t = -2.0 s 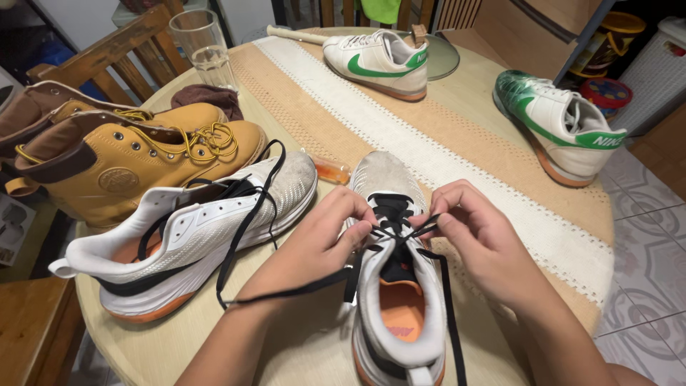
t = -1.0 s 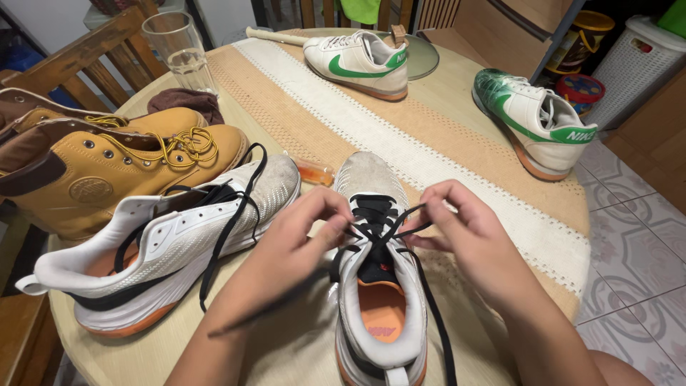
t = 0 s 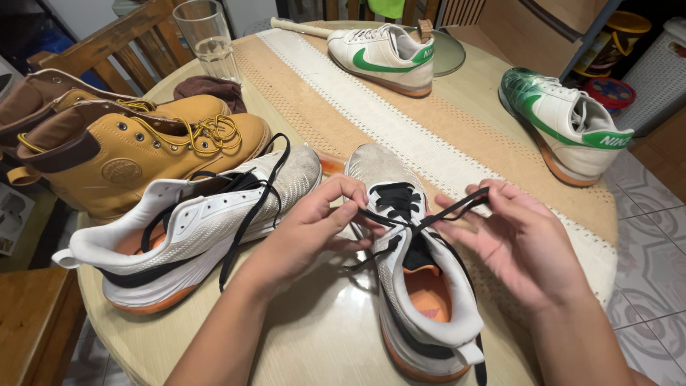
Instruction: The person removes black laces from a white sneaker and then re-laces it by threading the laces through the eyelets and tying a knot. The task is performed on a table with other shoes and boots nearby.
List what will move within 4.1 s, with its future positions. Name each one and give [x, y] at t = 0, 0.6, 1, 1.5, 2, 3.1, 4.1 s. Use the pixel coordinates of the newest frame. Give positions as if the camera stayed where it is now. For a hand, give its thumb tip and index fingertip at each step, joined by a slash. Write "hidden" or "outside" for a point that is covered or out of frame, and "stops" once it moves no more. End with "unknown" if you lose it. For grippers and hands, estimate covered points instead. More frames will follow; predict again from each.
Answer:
white sneaker with orange insole: [416, 257] [413, 256] [413, 259] [404, 261] [381, 248] [383, 237] [384, 240]
black shoelace: [409, 223] [401, 217] [396, 216] [396, 212] [390, 215] [394, 199] [390, 200]
left hand: [362, 205]/[366, 208] [349, 201]/[360, 196] [358, 226]/[382, 186] [389, 242]/[400, 223] [345, 210]/[347, 204] [354, 202]/[358, 191] [372, 210]/[369, 184]
right hand: [498, 187]/[479, 194] [441, 259]/[417, 205] [421, 259]/[419, 231] [410, 257]/[416, 235] [522, 201]/[525, 201] [538, 226]/[532, 221] [422, 225]/[416, 212]

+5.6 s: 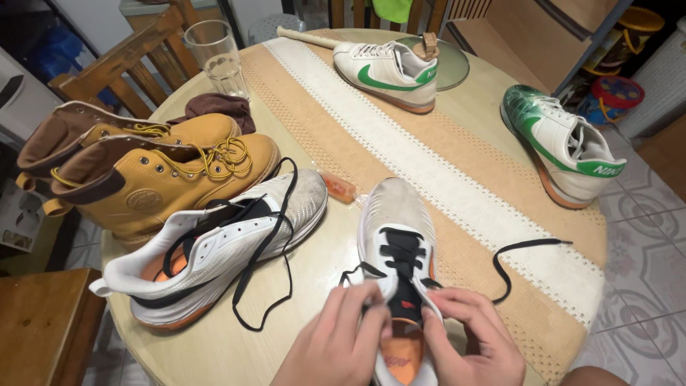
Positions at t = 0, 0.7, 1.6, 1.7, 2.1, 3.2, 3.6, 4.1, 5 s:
white sneaker with orange insole: [403, 295] [402, 306] [401, 305] [400, 307] [407, 311] [420, 325] [424, 325] [408, 316] [412, 310]
black shoelace: [403, 255] [401, 273] [402, 278] [402, 276] [419, 279] [430, 303] [340, 273] [398, 284] [402, 277]
left hand: [375, 338]/[371, 324] [390, 293]/[405, 272] [369, 277]/[371, 274] [383, 288]/[382, 274] [419, 312]/[412, 295] [420, 308]/[412, 288] [407, 308]/[403, 291] [317, 297]/[328, 264] [328, 286]/[326, 277]
right hand: [429, 313]/[432, 297] [438, 296]/[425, 277] [435, 290]/[427, 285] [432, 292]/[420, 284] [438, 321]/[427, 270] [435, 311]/[438, 271] [439, 307]/[445, 268] [439, 307]/[450, 284] [445, 301]/[457, 280]

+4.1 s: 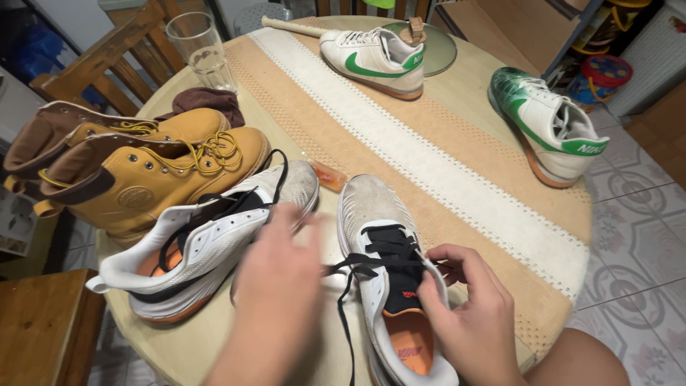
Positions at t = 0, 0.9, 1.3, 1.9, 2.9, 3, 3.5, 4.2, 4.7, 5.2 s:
white sneaker with orange insole: [397, 287] [401, 282] [396, 286] [397, 284] [397, 274] [396, 272] [393, 271] [392, 277] [386, 273] [382, 271]
black shoelace: [386, 257] [390, 249] [391, 250] [394, 249] [400, 247] [395, 242] [397, 244] [389, 246] [376, 243] [404, 241]
left hand: [307, 273]/[316, 241] [317, 261]/[315, 253] [378, 282]/[371, 248] [379, 286]/[384, 253] [386, 295]/[389, 278] [385, 294]/[388, 276] [382, 295]/[382, 278] [380, 303]/[390, 273] [385, 303]/[387, 273] [382, 300]/[382, 273]
right hand: [427, 278]/[437, 255] [433, 271]/[443, 252] [413, 276]/[409, 251] [421, 265]/[420, 243] [450, 239]/[452, 227] [436, 244]/[438, 214] [467, 227]/[459, 214] [438, 241]/[430, 230] [411, 252]/[410, 228] [520, 175]/[524, 171]

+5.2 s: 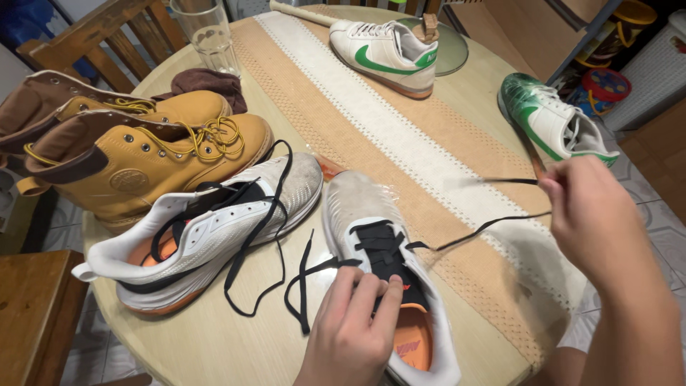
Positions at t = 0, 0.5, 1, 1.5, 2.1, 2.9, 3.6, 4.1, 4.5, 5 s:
black shoelace: [413, 244] [404, 245] [374, 239] [382, 238] [384, 236] [412, 246] [407, 251] [417, 241] [420, 240] [405, 247]
left hand: [390, 305]/[393, 277] [350, 256]/[360, 237] [354, 243]/[361, 228] [365, 245]/[363, 237] [367, 248]/[365, 228] [345, 226]/[350, 219] [391, 247]/[390, 236] [386, 246]/[384, 233] stops
right hand: [537, 185]/[542, 181] [526, 197]/[532, 191] [408, 238]/[396, 232] [399, 247]/[405, 240] [405, 245]/[398, 228] [468, 238]/[452, 238] [439, 251]/[424, 241] [483, 225]/[493, 204] [482, 235]/[478, 219] [433, 253]/[428, 235]

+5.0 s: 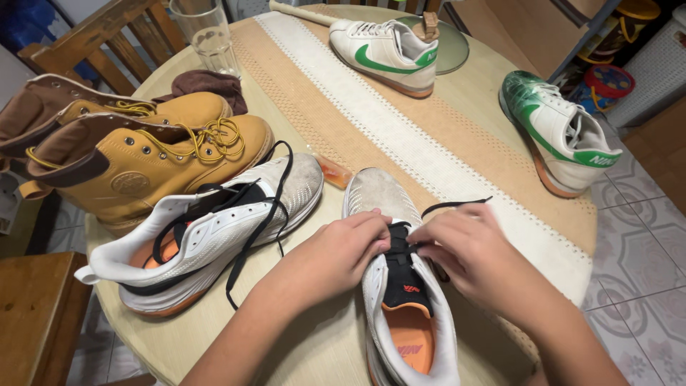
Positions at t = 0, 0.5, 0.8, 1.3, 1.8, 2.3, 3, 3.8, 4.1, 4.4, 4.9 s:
white sneaker with orange insole: [403, 279] [402, 274] [402, 276] [406, 278] [406, 278] [405, 286] [413, 290] [412, 291] [412, 292] [411, 297] [411, 288]
black shoelace: [407, 247] [429, 240] [424, 240] [406, 244] [476, 261] [452, 214] [479, 218] [313, 262] [313, 265] [311, 267] [378, 258]
left hand: [387, 245]/[386, 233] [386, 244]/[381, 238] [377, 243]/[387, 233] [370, 259]/[382, 243] [384, 250]/[380, 243] [373, 249]/[372, 242] [415, 265]/[408, 253] [412, 271]/[407, 253] [413, 263]/[406, 250] [414, 256]/[408, 249] [358, 313]/[381, 295]
right hand: [436, 253]/[431, 234] [514, 223]/[512, 219] [462, 248]/[451, 225] [432, 258]/[434, 249] [524, 221]/[522, 210] [425, 272]/[443, 238] [438, 269]/[440, 242] [439, 268]/[439, 246] [439, 271]/[441, 248] [446, 268]/[448, 247] [462, 251]/[448, 237]

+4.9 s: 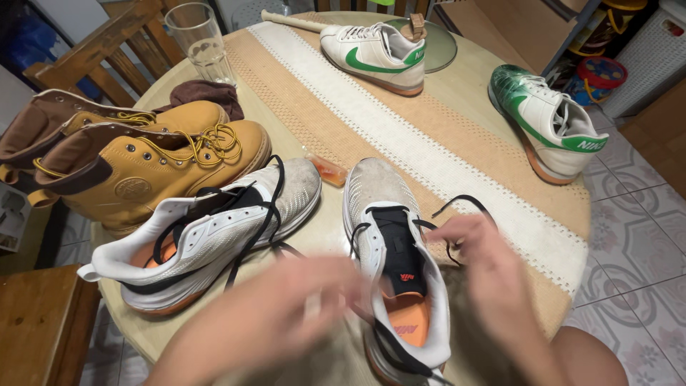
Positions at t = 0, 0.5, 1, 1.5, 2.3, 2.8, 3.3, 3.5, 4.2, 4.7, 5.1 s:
white sneaker with orange insole: [397, 268] [400, 268] [392, 265] [398, 272] [395, 274] [394, 270] [399, 271] [390, 254] [394, 258] [405, 253] [401, 254]
black shoelace: [364, 241] [424, 227] [417, 224] [404, 228] [396, 221] [385, 213] [397, 217] [388, 202] [391, 203] [417, 203] [418, 201]
left hand: [347, 293]/[369, 276] [382, 223]/[384, 218] [369, 212]/[368, 203] [365, 227]/[365, 214] [382, 246]/[372, 227] [354, 217]/[357, 217] [374, 225]/[368, 218] [331, 209]/[337, 218] [373, 217]/[369, 208] [293, 211]/[298, 221] [335, 204]/[330, 191]
right hand: [448, 234]/[436, 222] [433, 212]/[418, 201] [395, 216]/[386, 209] [388, 227]/[384, 225] [393, 233]/[384, 215] [448, 185]/[428, 189] [421, 209]/[421, 207] [479, 178]/[460, 184] [409, 208]/[409, 198] [545, 169]/[540, 167] [503, 178]/[513, 158]

